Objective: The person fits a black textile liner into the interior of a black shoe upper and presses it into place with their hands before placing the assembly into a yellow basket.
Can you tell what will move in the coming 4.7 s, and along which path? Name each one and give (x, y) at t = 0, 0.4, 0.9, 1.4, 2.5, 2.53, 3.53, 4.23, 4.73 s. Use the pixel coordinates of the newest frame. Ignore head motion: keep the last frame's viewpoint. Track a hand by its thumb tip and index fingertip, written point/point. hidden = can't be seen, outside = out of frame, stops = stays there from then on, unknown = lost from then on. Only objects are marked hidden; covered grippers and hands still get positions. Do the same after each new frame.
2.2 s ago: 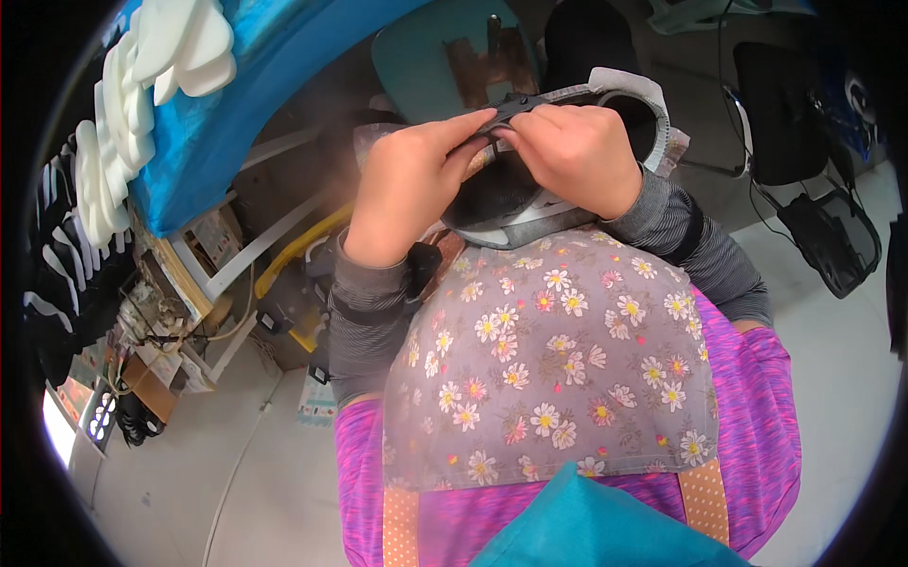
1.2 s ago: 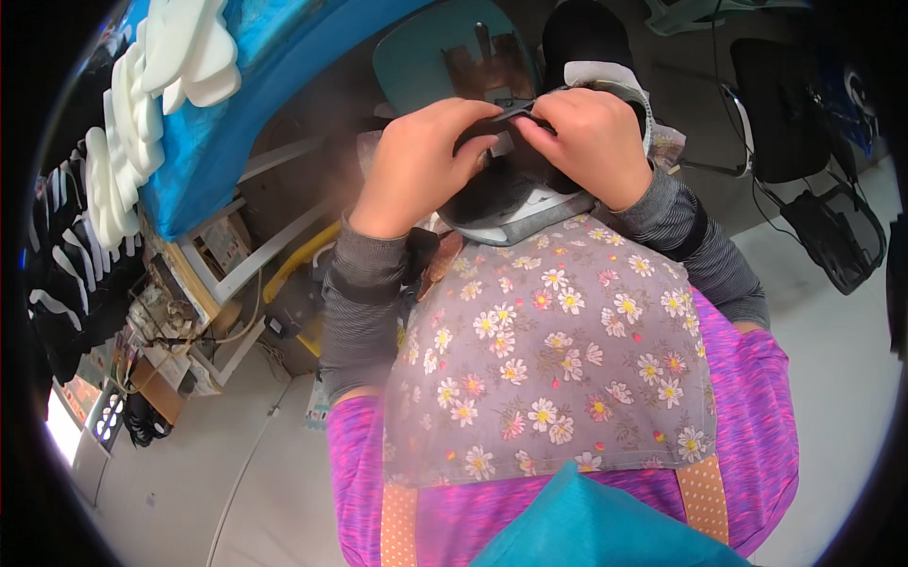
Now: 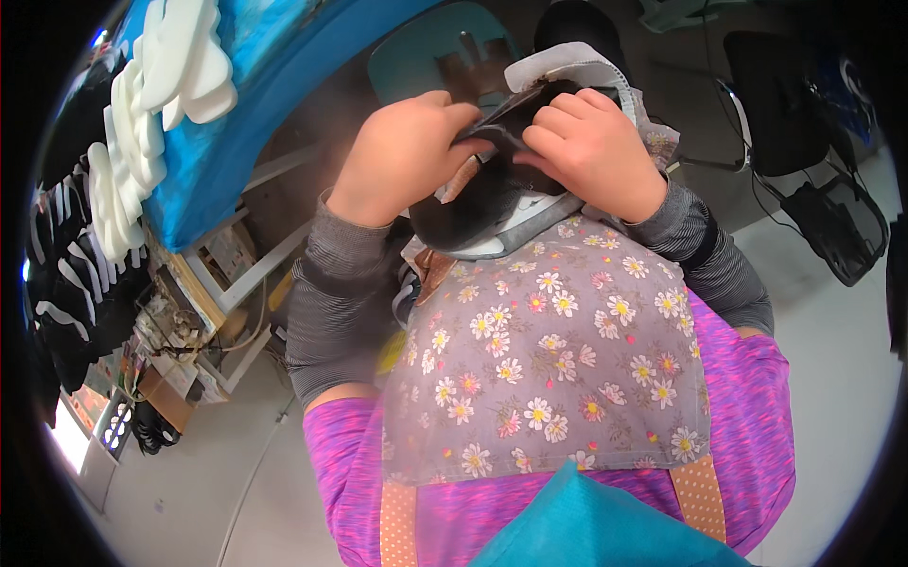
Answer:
black shoe upper with liner: (522, 159) (523, 153) (519, 149) (509, 143) (515, 94) (516, 94) (601, 47) outside (352, 69)
left hand: (477, 139)/(466, 117) (489, 134)/(483, 114) (477, 129)/(450, 127) (435, 109)/(413, 140) (442, 110)/(434, 100) (461, 122)/(448, 105) (479, 78)/(466, 68) (438, 62)/(481, 106) (549, 195)/(542, 116)
right hand: (531, 159)/(546, 139) (526, 109)/(545, 102) (538, 100)/(569, 86) (522, 115)/(551, 85) (656, 5)/outside (652, 4)/outside (533, 79)/(517, 35) (603, 3)/(509, 0) (516, 16)/outside

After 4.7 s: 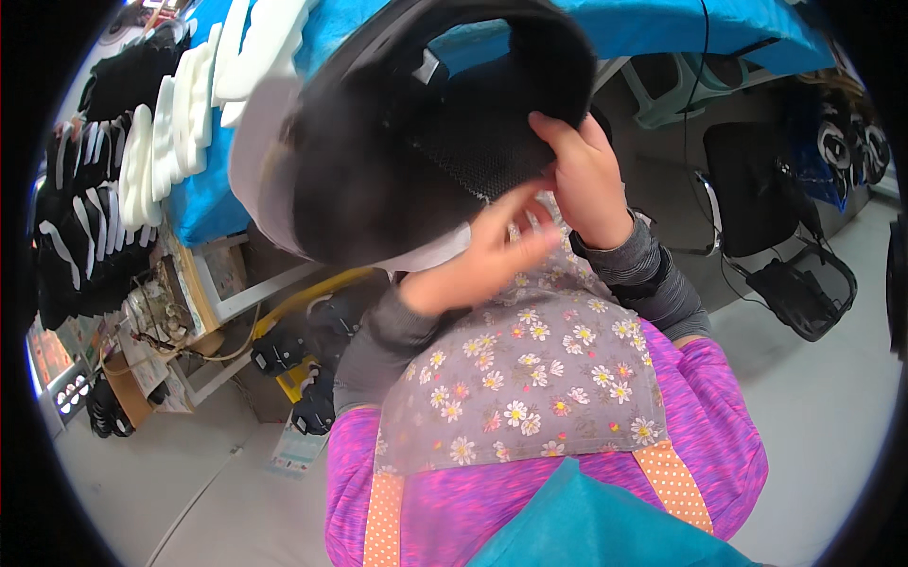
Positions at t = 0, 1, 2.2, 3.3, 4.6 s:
black shoe upper with liner: (414, 130) (411, 237) (426, 253) (454, 253) (463, 255)
left hand: (542, 254)/(544, 195) (469, 288)/(469, 275) (476, 234)/(472, 228) (473, 216)/(459, 217) (474, 224)/(468, 225)
right hand: (538, 117)/(526, 95) (487, 205)/(481, 163) (476, 189)/(453, 172) (500, 203)/(473, 183) (498, 212)/(464, 195)

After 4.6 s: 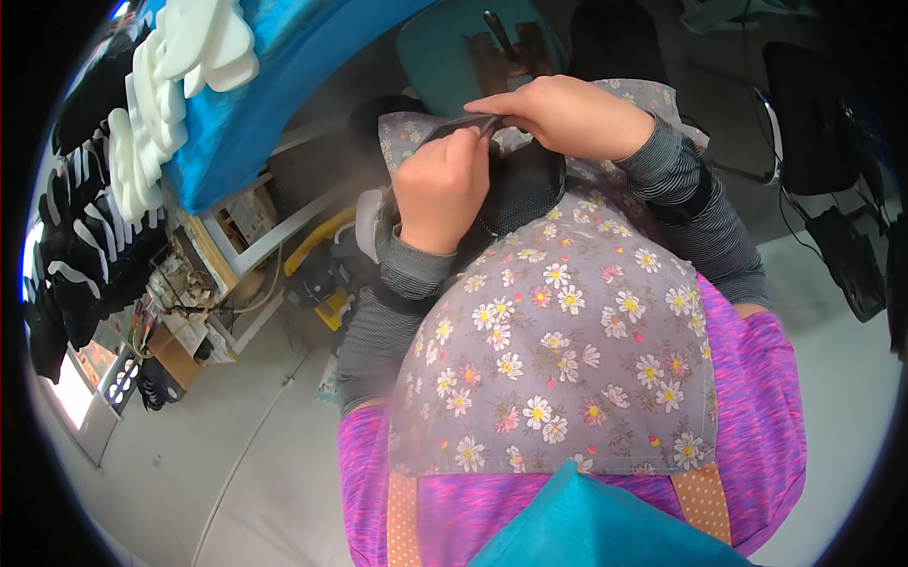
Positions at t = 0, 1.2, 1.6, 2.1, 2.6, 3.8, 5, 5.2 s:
left hand: (486, 139)/(477, 141) (469, 138)/(447, 152) (476, 151)/(457, 167) (465, 135)/(444, 150) (470, 146)/(448, 137) (462, 125)/(445, 132) (446, 121)/(421, 119) (449, 124)/(439, 119)
right hand: (516, 122)/(470, 105) (490, 131)/(483, 114) (487, 133)/(468, 110) (491, 126)/(487, 110) (492, 113)/(490, 95) (500, 107)/(488, 94) (488, 109)/(478, 98) (463, 128)/(466, 109)

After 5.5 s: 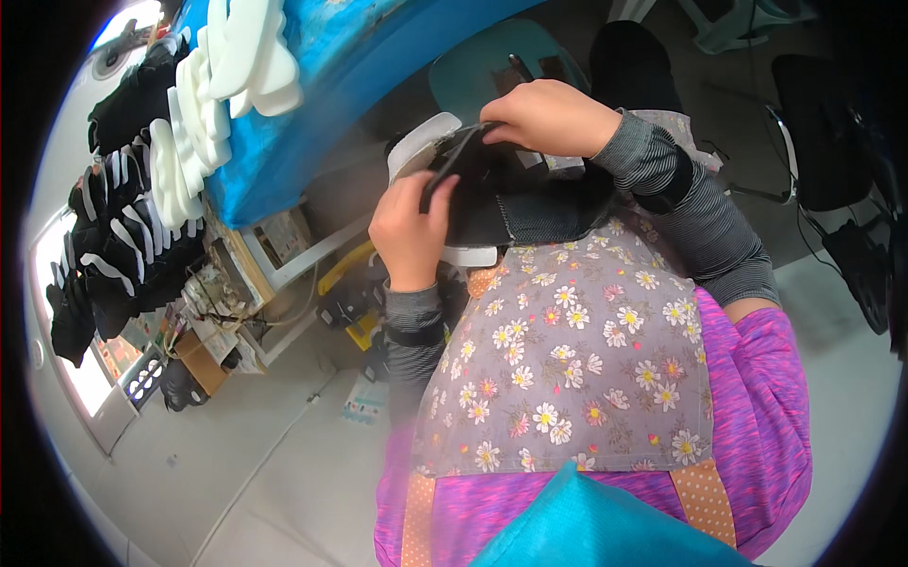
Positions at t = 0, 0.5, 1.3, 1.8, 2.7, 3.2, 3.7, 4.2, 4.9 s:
black shoe upper with liner: (497, 191) (495, 186) (483, 167) (446, 155) (421, 90) (310, 168) (373, 104) (495, 161) (562, 136)
left hand: (450, 176)/(426, 177) (436, 167)/(415, 183) (419, 163)/(403, 144) (314, 169)/(321, 152) (454, 103)/(417, 73) (320, 123)/(383, 80) (353, 125)/(382, 91) (389, 128)/(394, 96) (525, 126)/(523, 74)
right hand: (492, 142)/(495, 129) (494, 142)/(497, 128) (481, 134)/(508, 107) (480, 83)/(522, 64) (468, 59)/(458, 53) (466, 171)/(448, 132) (448, 104)/(455, 65) (490, 122)/(476, 74) (545, 38)/(518, 24)

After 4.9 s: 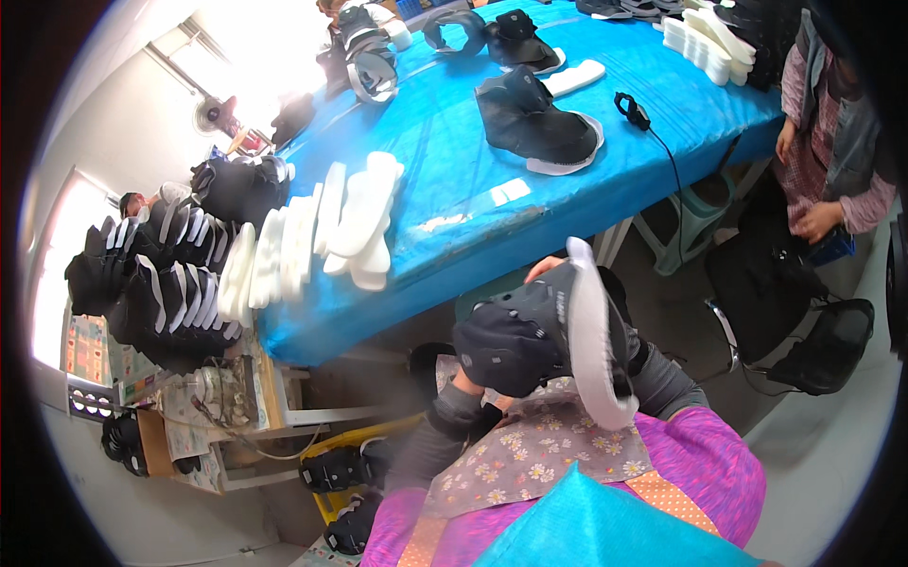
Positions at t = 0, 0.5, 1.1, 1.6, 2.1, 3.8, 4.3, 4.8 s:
black shoe upper with liner: (546, 337) (595, 310) (604, 291) (577, 321) (585, 339) (578, 351) (602, 311) (587, 324)
left hand: (527, 331)/(529, 301) (529, 299)/(531, 278) (555, 280)/(541, 267) (542, 320)/(526, 317) (544, 328)/(531, 330) (524, 329)/(509, 323) (553, 364)/(524, 370) (553, 344)/(537, 353)
right hand: (542, 281)/(530, 273) (537, 252)/(544, 230) (575, 219)/(569, 196) (542, 252)/(533, 246) (563, 289)/(549, 272) (538, 292)/(542, 257) (548, 286)/(539, 290) (542, 317)/(526, 303)

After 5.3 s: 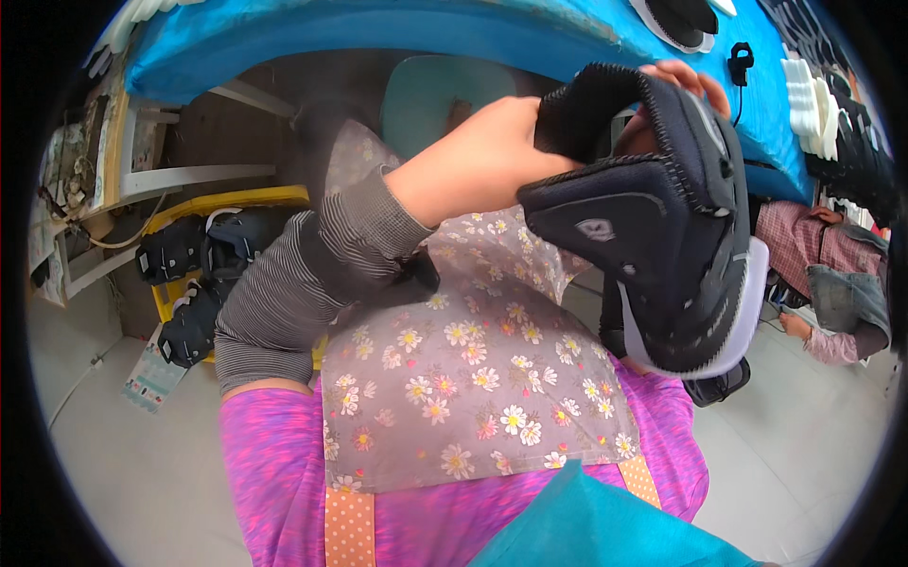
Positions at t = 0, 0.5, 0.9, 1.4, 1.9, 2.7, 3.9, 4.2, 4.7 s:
black shoe upper with liner: (650, 213) (640, 222) (604, 225) (549, 232) (552, 235) (551, 233) (555, 239) stops
left hand: (587, 167)/(590, 137) (576, 176)/(583, 153) (529, 198)/(520, 177) (480, 218)/(477, 196) (483, 215)/(503, 147) (483, 220)/(493, 167) (509, 187)/(489, 215) (504, 189)/(491, 217) (492, 194)/(477, 230)
right hand: (673, 135)/(696, 70) (666, 127)/(657, 103) (616, 110)/(586, 98) (507, 188)/(529, 162) (505, 208)/(523, 183) (507, 196)/(517, 177) (498, 219)/(498, 198) (494, 225)/(492, 204) (501, 243)/(505, 227)

